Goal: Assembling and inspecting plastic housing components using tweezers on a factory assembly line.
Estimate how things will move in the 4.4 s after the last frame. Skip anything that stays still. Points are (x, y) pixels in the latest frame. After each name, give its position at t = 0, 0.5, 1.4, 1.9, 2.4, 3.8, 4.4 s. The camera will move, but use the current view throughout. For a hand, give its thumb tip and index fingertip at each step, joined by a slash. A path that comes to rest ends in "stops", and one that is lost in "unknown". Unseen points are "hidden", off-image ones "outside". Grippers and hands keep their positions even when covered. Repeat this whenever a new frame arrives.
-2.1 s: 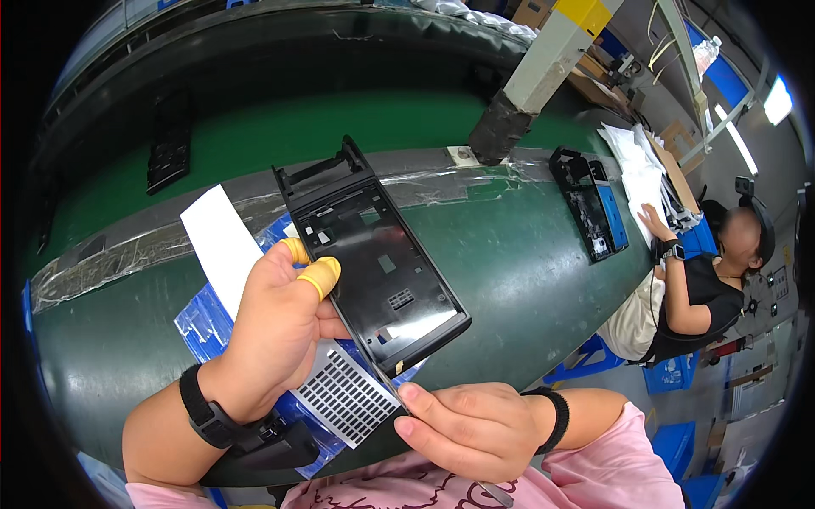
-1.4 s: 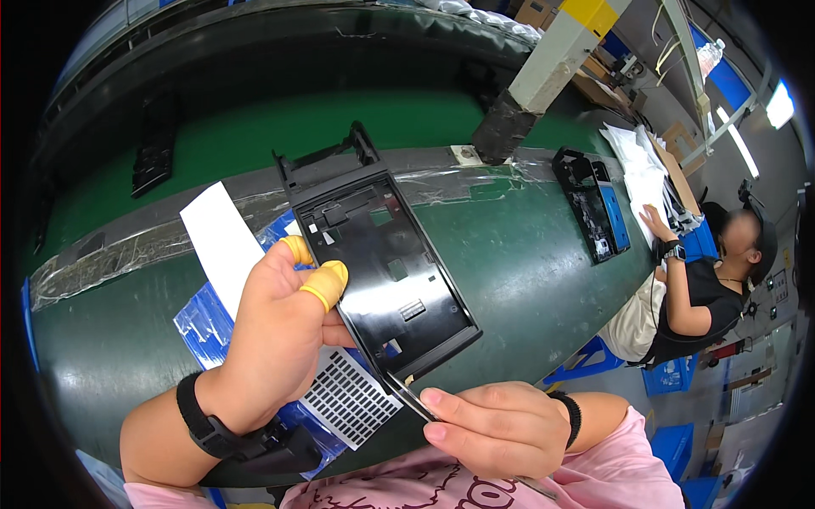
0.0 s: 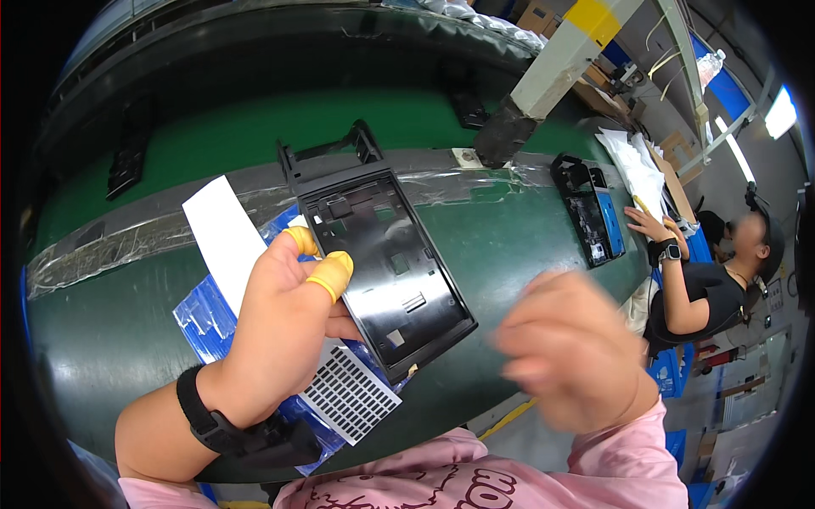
black plastic housing: (379, 261) (370, 252) (428, 297) (447, 354) (456, 357) (423, 286) (427, 305)
metal tweezers: (412, 416) (386, 411) (512, 81) (660, 120) (711, 202) (645, 354) (491, 343)
left hand: (347, 256)/(347, 247) (348, 260)/(347, 252) (379, 292)/(393, 273) (405, 358)/(409, 336) (415, 372)/(417, 352) (413, 344)/(392, 263) (410, 364)/(400, 304)
right hand: (506, 369)/(502, 340) (424, 384)/(402, 366) (525, 95)/(533, 93) (666, 138)/(670, 140) (710, 211)/(714, 216) (630, 369)/(591, 373) (470, 395)/(493, 330)

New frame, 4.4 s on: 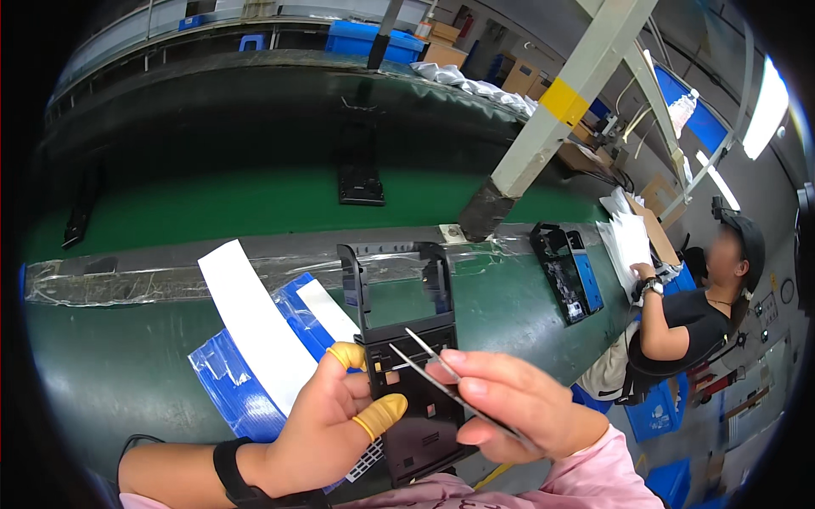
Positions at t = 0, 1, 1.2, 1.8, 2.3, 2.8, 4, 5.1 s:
black plastic housing: (410, 363) (410, 359) (406, 359) (396, 355) (398, 361) (398, 331) (382, 343) (459, 299)
metal tweezers: (458, 389) (415, 410) (412, 407) (404, 389) (406, 418) (409, 449) (455, 394) hidden
left hand: (398, 409)/(389, 362) (400, 421)/(383, 352) (401, 424)/(384, 355) (396, 415)/(377, 357) (390, 413)/(374, 359) (390, 418)/(380, 365) (384, 385)/(368, 339) (294, 190)/(275, 161)
right hand: (445, 430)/(456, 378) (416, 426)/(416, 409) (414, 423)/(414, 408) (412, 415)/(409, 403) (491, 441)/(488, 376) (396, 368)/(392, 352) (417, 348)/(424, 313) (594, 338)/(599, 337)

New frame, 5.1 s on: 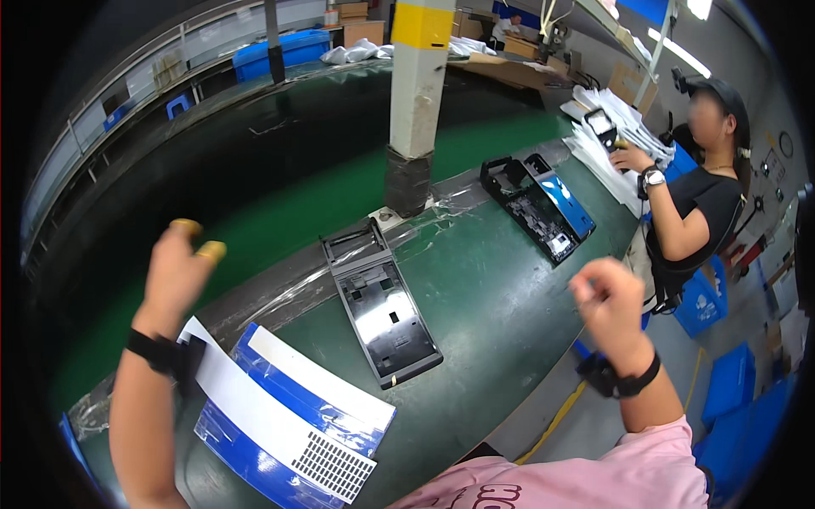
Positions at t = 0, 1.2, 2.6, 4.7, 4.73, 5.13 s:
black plastic housing: (382, 308) (382, 308) (380, 316) (323, 388) stops
metal tweezers: hidden (583, 281) (522, 309) (421, 454) (420, 455) (411, 451)
black plastic housing: hidden (166, 271) (475, 269) stops
left hand: (213, 254)/(189, 235) (136, 264)/(136, 271) (371, 319)/(372, 326) (326, 407)/(312, 372) stops
right hand: (583, 281)/(588, 279) (579, 269)/(580, 250) (501, 332)/(493, 303) (419, 431)/(408, 417) (418, 431)/(406, 418) (428, 431)/(408, 419)

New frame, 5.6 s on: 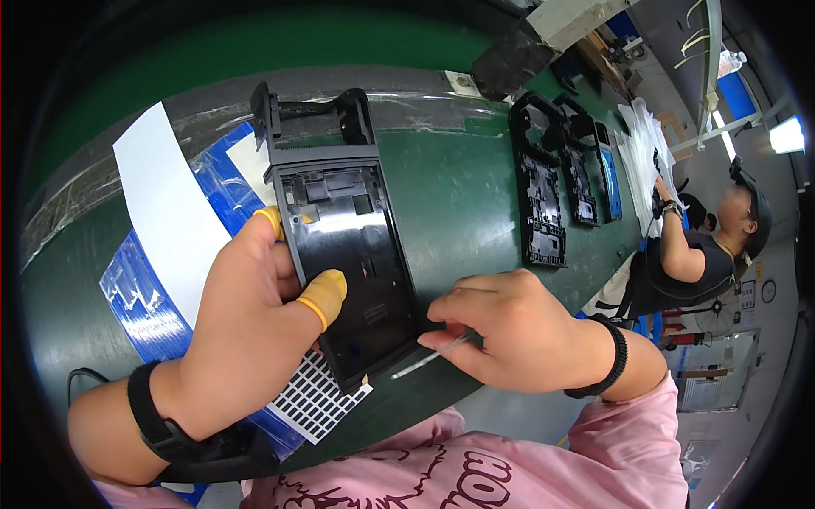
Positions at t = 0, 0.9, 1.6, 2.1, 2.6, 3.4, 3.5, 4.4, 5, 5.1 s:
black plastic housing: (341, 242) (345, 247) (357, 255) (353, 245) (356, 247) (386, 249) (399, 250) (622, 189) (637, 185) (635, 202)
metal tweezers: (439, 352) (448, 298) hidden hidden hidden (611, 285) (613, 285) (633, 226) (641, 190) (621, 197)
left hand: (343, 277)/(333, 227) (336, 282)/(323, 239) (354, 293)/(347, 245) (346, 284)/(339, 244) (348, 291)/(358, 247) (354, 283)/(356, 222) (372, 284)/(369, 215) (313, 225)/(320, 152) (183, 246)/(191, 167) (177, 258)/(185, 172)
right hand: (445, 335)/(442, 323) (465, 273)/(468, 268) unknown

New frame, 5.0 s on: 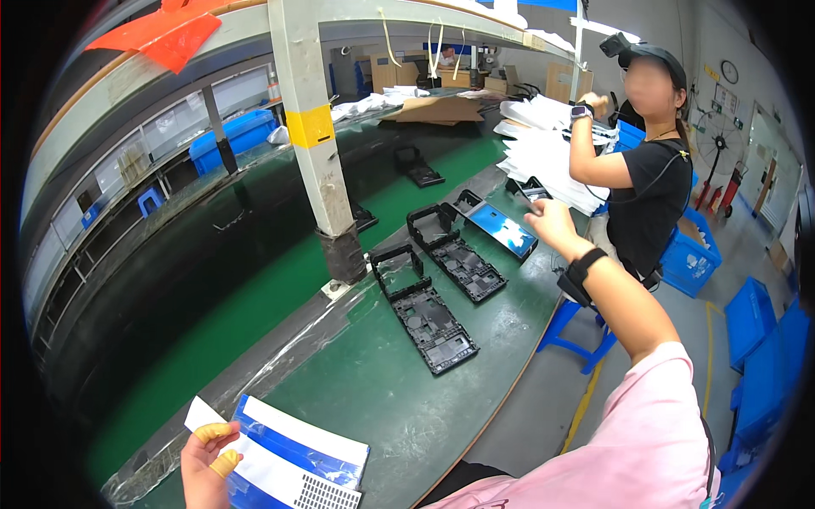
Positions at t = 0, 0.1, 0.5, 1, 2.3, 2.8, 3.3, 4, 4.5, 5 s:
black plastic housing: (531, 195) (541, 207) (541, 207) (541, 207) (541, 207) (541, 207) (541, 207) (541, 207) (541, 207) (563, 193)
metal tweezers: (530, 201) (509, 234) (482, 305) (434, 384) (546, 255) (546, 263) (473, 292) (507, 228) (521, 201) hidden
black plastic housing: (460, 257) (460, 257) (460, 257) (423, 340) (395, 352) stops
black plastic housing: (425, 314) (425, 314) (425, 314) (383, 366) (364, 378) stops
left hand: (237, 456)/(226, 429) (236, 459)/(225, 431) (262, 490)/(250, 463) (361, 393)/(335, 379) unknown
right hand: (523, 222)/(532, 212) (500, 247)/(506, 234) (464, 320)/(484, 311) (438, 396)/(423, 360) (555, 260)/(559, 257) (561, 263)/(561, 260) (460, 303)/(463, 308) outside (523, 226)/(522, 227) (565, 241)/(572, 238)

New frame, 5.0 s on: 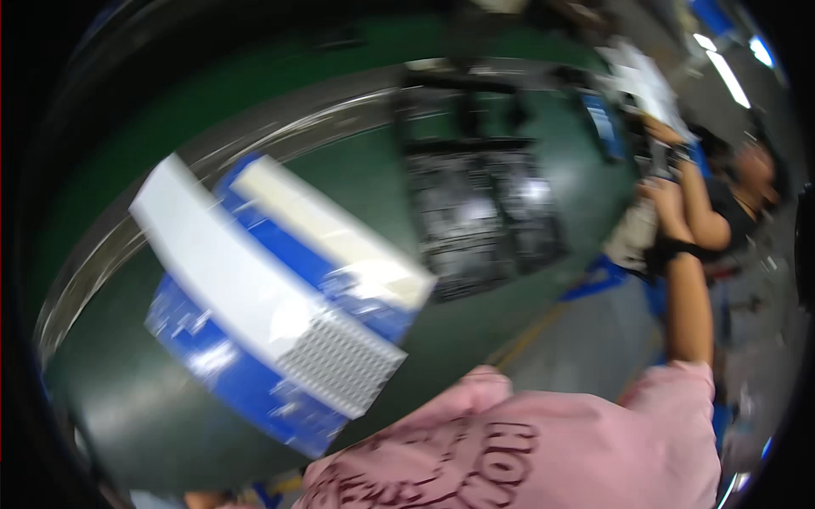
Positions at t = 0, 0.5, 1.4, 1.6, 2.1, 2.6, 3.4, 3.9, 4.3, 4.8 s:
metal tweezers: hidden hidden (640, 204) (564, 226) (514, 285) (459, 256) (391, 197) (382, 200) (388, 216) (360, 221)
black plastic housing: (374, 25) (374, 25) (374, 25) (374, 25) (250, 63) (124, 125) (175, 308) (143, 300) (186, 282) (188, 264)
left hand: (197, 396)/(188, 385) (203, 465)/(189, 459) outside/(148, 492) (133, 307)/(127, 281) (240, 48)/(221, 67) (85, 122)/(105, 115) (133, 316)/(137, 287) (120, 255)/(138, 233) (113, 289)/(142, 254) (111, 295)/(128, 255)
right hand: (642, 186)/(645, 188) (652, 166)/(639, 161) (665, 154)/(610, 199) (548, 242)/(523, 224) (470, 294)/(467, 269) (439, 279)/(409, 267) (355, 213)/(346, 215) (334, 206)/(311, 207) (349, 243)/(332, 230) (330, 245)/(330, 244)

